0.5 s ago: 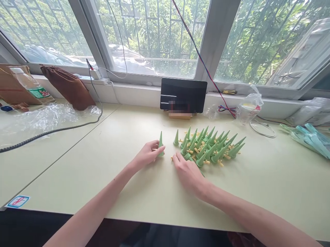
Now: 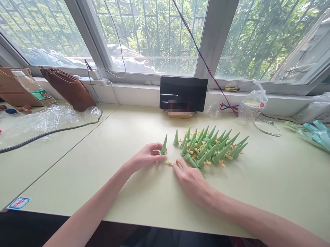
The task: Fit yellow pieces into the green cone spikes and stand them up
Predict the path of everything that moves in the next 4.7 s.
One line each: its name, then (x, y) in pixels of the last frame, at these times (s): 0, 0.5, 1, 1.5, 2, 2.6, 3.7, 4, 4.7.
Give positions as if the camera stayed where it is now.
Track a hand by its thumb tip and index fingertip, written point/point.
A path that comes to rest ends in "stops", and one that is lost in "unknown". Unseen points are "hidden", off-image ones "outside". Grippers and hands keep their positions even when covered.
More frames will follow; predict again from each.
green cone spike: (164, 147) (167, 152) (169, 155) (173, 159) (175, 161) (176, 163) (175, 159) stops
small yellow plastic piece: (170, 163) (176, 174) (178, 164) (181, 166) (180, 167) (181, 167) (181, 164) (181, 166) (182, 162)
left hand: (167, 156)/(168, 154) (170, 164)/(170, 162) (172, 170)/(173, 164) (175, 174)/(175, 167) (178, 176)/(175, 169) (180, 178)/(177, 172) (179, 171)/(176, 169) (179, 175)/(177, 171) (180, 171)/(179, 168)
right hand: (188, 173)/(177, 171) (175, 175)/(179, 178) (183, 165)/(179, 169) (186, 164)/(183, 169) (184, 166)/(182, 171) (184, 164)/(182, 169) (183, 165)/(182, 170) (183, 165)/(185, 174) (184, 163)/(185, 172)

